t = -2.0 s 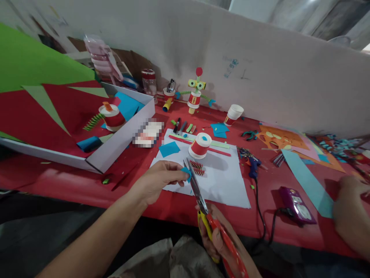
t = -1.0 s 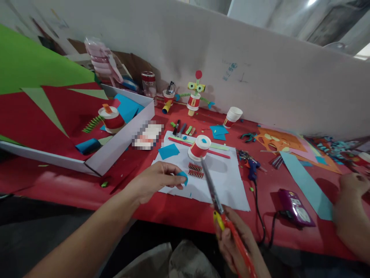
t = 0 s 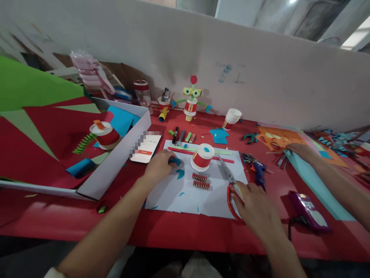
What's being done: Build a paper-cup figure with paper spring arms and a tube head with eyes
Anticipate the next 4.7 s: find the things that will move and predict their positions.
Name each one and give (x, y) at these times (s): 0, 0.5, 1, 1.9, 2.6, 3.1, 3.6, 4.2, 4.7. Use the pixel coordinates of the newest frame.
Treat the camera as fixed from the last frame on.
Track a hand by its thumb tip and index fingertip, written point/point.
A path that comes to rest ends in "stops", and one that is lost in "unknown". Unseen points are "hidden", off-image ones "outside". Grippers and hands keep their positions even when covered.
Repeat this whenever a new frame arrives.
red and green paper spring: (201, 185) (201, 185) (201, 185) (201, 185) (203, 187) (198, 175) (203, 179) (238, 177) (210, 195)
blue paper claw cutout: (176, 161) (181, 173) stops
left hand: (177, 163)/(176, 162) (181, 160)/(182, 153) (184, 158)/(179, 155) (188, 174)/(188, 175) (199, 188)/(201, 184) (195, 177)/(195, 173) (195, 176)/(197, 179) (188, 189)/(198, 183) (202, 201)/(204, 185)
right hand: (234, 191)/(234, 185) (226, 145)/(221, 146) (222, 151)/(216, 146) (234, 150)/(229, 147) (237, 149)/(232, 148) (233, 161)/(227, 157) (207, 180)/(208, 169) (243, 174)/(242, 177) (209, 198)/(216, 186)

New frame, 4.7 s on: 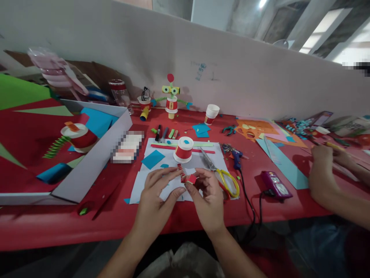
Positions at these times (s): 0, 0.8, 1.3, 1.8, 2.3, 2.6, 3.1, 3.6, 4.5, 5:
blue hot glue gun: (235, 154) (235, 154) (235, 154) (235, 154) (235, 154) (237, 154) (216, 173) (205, 182) (207, 185) (241, 156)
red and green paper spring: (190, 179) (162, 172) (167, 176) (181, 185) (169, 181) (166, 181) (162, 180) (160, 183) (162, 183) (101, 172)
left hand: (182, 185)/(183, 171) (159, 167)/(156, 169) (164, 174)/(164, 175) (185, 197)/(182, 176) (171, 184)/(169, 178) (169, 183)/(166, 177) (166, 182)/(163, 176) (164, 184)/(162, 179) (165, 184)/(162, 179) (109, 172)/(102, 170)
right hand: (189, 182)/(195, 171) (201, 177)/(196, 172) (181, 193)/(184, 178) (182, 188)/(184, 183) (236, 161)/(236, 158) (234, 153)/(235, 155) (217, 183)/(212, 187) (204, 194)/(198, 201) (208, 196)/(202, 205) (234, 160)/(240, 166)

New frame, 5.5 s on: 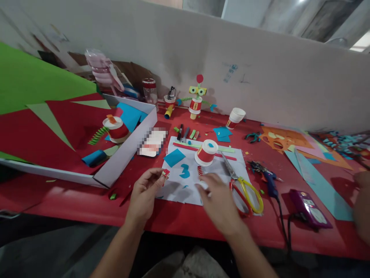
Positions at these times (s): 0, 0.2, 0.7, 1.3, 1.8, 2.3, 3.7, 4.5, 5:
red and green paper spring: (164, 174) (163, 176) (164, 177) (185, 195) (191, 194) (189, 195) (185, 196) stops
blue paper claw cutout: (185, 175) (185, 175) (197, 185) (209, 196) (212, 195) (208, 196) (195, 196) stops
left hand: (167, 177)/(162, 172) (165, 179)/(161, 174) (166, 181)/(161, 175) (188, 198)/(184, 191) (194, 197)/(190, 190) (194, 198)/(190, 192) (192, 199)/(191, 192) (189, 197)/(188, 192) (189, 197)/(189, 193)
right hand: (207, 179)/(204, 176) (184, 176)/(184, 171) (190, 183)/(186, 186) (208, 190)/(207, 190) (210, 190)/(206, 188) (207, 195)/(204, 192) (197, 198)/(195, 199) (196, 198)/(195, 197) (195, 200)/(194, 200)

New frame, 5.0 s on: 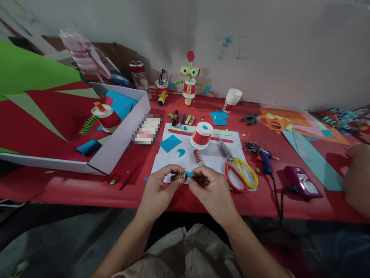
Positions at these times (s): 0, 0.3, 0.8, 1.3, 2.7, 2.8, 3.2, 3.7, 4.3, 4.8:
blue hot glue gun: (264, 154) (264, 154) (264, 154) (264, 154) (265, 154) (267, 152) (243, 168) (223, 180) (224, 183) (242, 167)
red and green paper spring: (179, 176) (176, 171) (171, 162) stops
red and green paper spring: (197, 156) (197, 156) (197, 156) (202, 160) (168, 175) (168, 175) (175, 176) (179, 176) (177, 178) (169, 174)
blue paper claw cutout: (190, 175) (187, 166) (182, 163) stops
left hand: (184, 177)/(184, 173) (181, 172)/(179, 168) (177, 163)/(180, 163) (179, 165)/(181, 158) (169, 177)/(168, 169) (168, 176)/(167, 168) (177, 178)/(176, 171) (178, 179)/(177, 172) (179, 179)/(177, 173) (170, 176)/(166, 170)
right hand: (190, 179)/(189, 179) (205, 180)/(204, 171) (202, 169)/(202, 162) (205, 169)/(205, 163) (261, 159)/(267, 155) (262, 157)/(270, 154) (235, 181)/(237, 176) (221, 194)/(215, 196) (220, 198)/(217, 194) (239, 173)/(239, 177)

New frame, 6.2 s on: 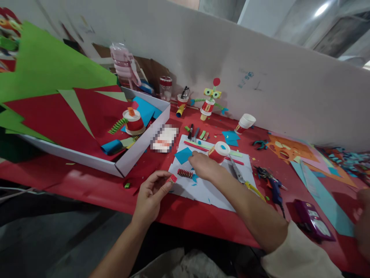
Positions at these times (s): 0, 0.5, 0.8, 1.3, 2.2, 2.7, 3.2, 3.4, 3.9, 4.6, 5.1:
red and green paper spring: (172, 179) (177, 185) (198, 195) (203, 199) (198, 198) (195, 198) (195, 198) (194, 197) (196, 196) (192, 198) (192, 197)
blue paper claw cutout: (203, 171) (206, 174) (227, 188) (219, 201) (210, 198) (210, 197) (209, 200) (208, 198) (204, 193) (203, 198) (205, 197)
left hand: (172, 182)/(170, 176) (178, 187)/(176, 182) (199, 195)/(195, 190) (206, 201)/(201, 195) (200, 201)/(201, 195) (199, 201)/(201, 195) (200, 202)/(202, 196) (198, 200)/(200, 194) (199, 198)/(196, 190) (196, 199)/(198, 195) (196, 199)/(198, 194)
right hand: (198, 164)/(191, 166) (199, 176)/(197, 168) (225, 189)/(226, 185) (217, 202)/(217, 201) (208, 200)/(208, 198) (210, 202)/(208, 200) (209, 202)/(207, 204) (209, 203)/(207, 200) (213, 199)/(211, 190) (207, 200)/(203, 203) (208, 202)/(205, 198)

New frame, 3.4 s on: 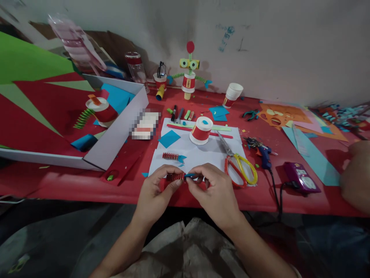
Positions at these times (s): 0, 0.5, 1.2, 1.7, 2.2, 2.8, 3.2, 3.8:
red and green paper spring: (170, 156) (170, 156) (170, 156) (170, 156) (170, 156) (170, 156) (169, 157) (206, 156)
red and green paper spring: (176, 177) (176, 175) (173, 177) (174, 177) (179, 172) (169, 177) (148, 161) (184, 152)
blue paper claw cutout: (182, 159) (182, 159) (182, 159) (182, 159) (182, 159) (182, 159) (195, 158) (215, 157)
blue paper claw cutout: (190, 175) (185, 171) (184, 176) (187, 175) (178, 160) (156, 170) (135, 157) (174, 147)
left hand: (180, 179)/(181, 173) (179, 176)/(177, 170) (177, 178)/(179, 173) (179, 178)/(180, 173) (179, 171)/(174, 164) (172, 180)/(167, 172) (154, 164)/(147, 160) (190, 153)/(181, 151)
right hand: (191, 179)/(188, 177) (193, 175)/(191, 167) (189, 177)/(184, 180) (190, 179)/(186, 175) (187, 182)/(187, 172) (180, 182)/(180, 172) (172, 161)/(172, 157) (209, 160)/(205, 155)

